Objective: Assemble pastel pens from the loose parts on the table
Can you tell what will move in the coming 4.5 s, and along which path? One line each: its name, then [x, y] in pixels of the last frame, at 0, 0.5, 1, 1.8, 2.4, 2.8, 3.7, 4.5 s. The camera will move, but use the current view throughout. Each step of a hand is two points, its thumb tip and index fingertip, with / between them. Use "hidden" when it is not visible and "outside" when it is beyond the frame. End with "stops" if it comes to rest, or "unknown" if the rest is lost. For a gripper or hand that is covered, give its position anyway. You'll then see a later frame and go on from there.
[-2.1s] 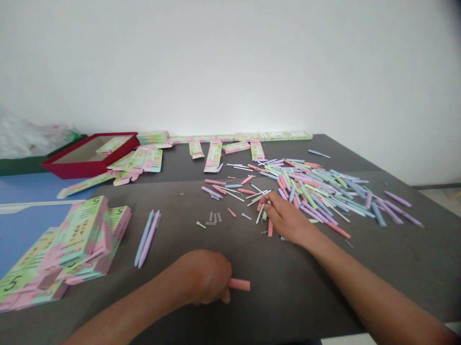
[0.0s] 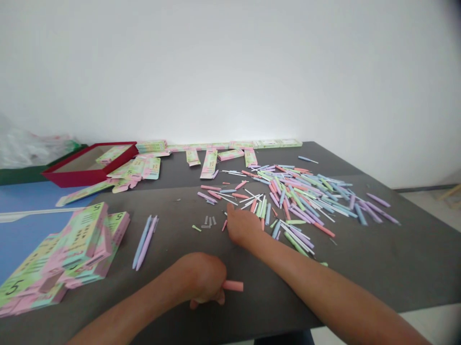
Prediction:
pile of pastel pen parts: [299, 196] [299, 196] [295, 196] [290, 197] stops
left hand: [218, 302]/[209, 307] [217, 303]/[205, 309] [218, 302]/[209, 303] [218, 298]/[212, 297] [218, 298]/[213, 299] [218, 300]/[211, 301] [215, 296]/[210, 294] [215, 296]/[214, 299]
right hand: [229, 226]/[230, 211] [230, 216]/[232, 205] unknown

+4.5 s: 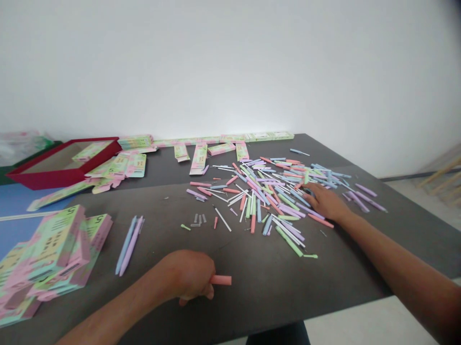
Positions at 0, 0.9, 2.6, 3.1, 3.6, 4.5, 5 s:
right hand: [304, 196]/[299, 187] [288, 206]/[281, 196] unknown

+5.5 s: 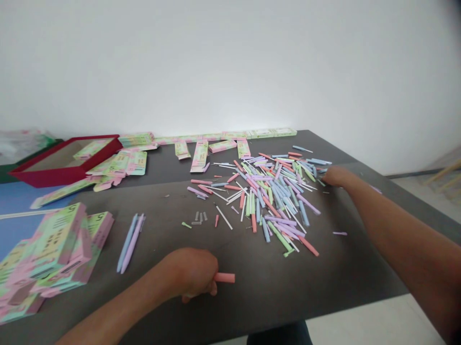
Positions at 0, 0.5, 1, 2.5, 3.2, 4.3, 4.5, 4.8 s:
pink pen lower barrel: [223, 277] [224, 281] [214, 268] [209, 260] [210, 260] [212, 263] stops
small pink click plunger: [217, 220] [217, 220] [217, 220] [226, 233] [225, 233] stops
left hand: [208, 294]/[206, 298] [210, 299]/[197, 307] [199, 287]/[197, 286] [198, 279]/[198, 272] [200, 278]/[198, 271] [200, 282]/[199, 272] unknown
right hand: [323, 177]/[327, 180] [252, 203]/[249, 201] [239, 196]/[237, 197] [231, 233]/[232, 233] [230, 233]/[231, 234] [227, 232]/[227, 233] stops

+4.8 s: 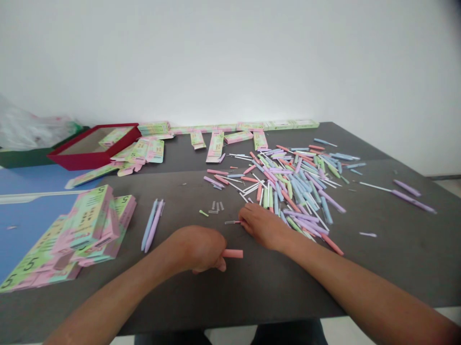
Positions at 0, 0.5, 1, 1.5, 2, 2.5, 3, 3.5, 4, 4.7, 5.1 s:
small pink click plunger: [238, 222] [237, 222] [239, 219] [241, 216] [244, 213] [245, 210] [247, 204] [248, 205] [248, 206] [254, 205] [255, 200]
small metal spring: [230, 222] [229, 222] [225, 223] [236, 205] [242, 196] [241, 195] hidden hidden hidden hidden hidden
left hand: [221, 269]/[218, 261] [221, 271]/[217, 263] [223, 273]/[217, 268] [221, 276]/[218, 271] [219, 275]/[220, 271] [220, 276]/[219, 272] [220, 274]/[220, 268] stops
right hand: [242, 222]/[243, 224] [240, 224]/[237, 223] [233, 225]/[230, 225] [240, 212]/[239, 214] [241, 205]/[243, 208] [244, 208]/[241, 198] [247, 199]/[244, 195] [247, 198]/[244, 195] [246, 199]/[245, 197] [250, 199]/[247, 196] [252, 196]/[250, 196]

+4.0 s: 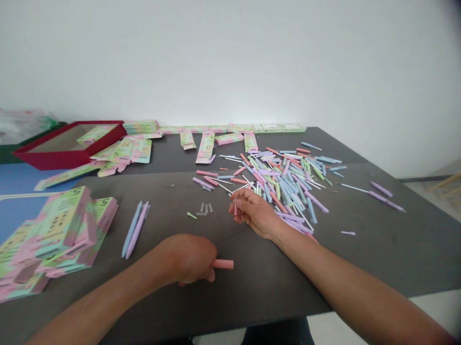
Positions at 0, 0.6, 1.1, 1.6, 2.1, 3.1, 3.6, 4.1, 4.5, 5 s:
small pink click plunger: [236, 208] [241, 207] [242, 202] [245, 200] hidden hidden hidden hidden hidden hidden
right hand: [235, 201]/[233, 199] [238, 201]/[236, 198] [240, 198]/[238, 198] [244, 191]/[244, 200] [234, 207]/[229, 209] [231, 210]/[234, 205] [233, 206]/[233, 202] [278, 179]/[274, 177] [299, 170]/[295, 171] [268, 183]/[271, 183]

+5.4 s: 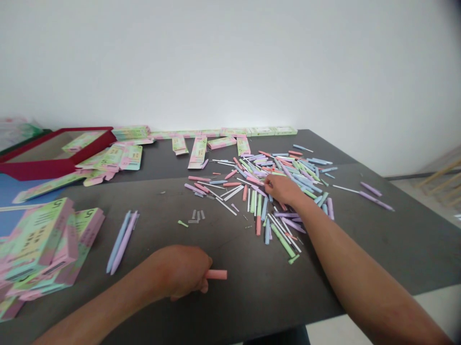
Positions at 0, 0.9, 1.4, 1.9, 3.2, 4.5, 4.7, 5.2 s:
pink pen lower barrel: [215, 274] [213, 274] [213, 275] [213, 275] [213, 274] [208, 242] [206, 236] [201, 240]
pink pen upper barrel with clip: [265, 183] [262, 190] [259, 190] [250, 174] [259, 169] [249, 182] [238, 192] [215, 215]
left hand: [197, 292]/[203, 283] [196, 292]/[202, 283] [196, 290]/[206, 276] [197, 292]/[203, 280] [196, 291]/[204, 280] [204, 259]/[199, 245] [204, 254]/[201, 229] [199, 260]/[203, 258]
right hand: [267, 186]/[267, 187] [258, 190]/[254, 191] [258, 190]/[255, 190] [258, 185]/[260, 189] [255, 183]/[255, 183] [246, 195]/[249, 196] [235, 208]/[237, 209] [211, 231]/[209, 237]

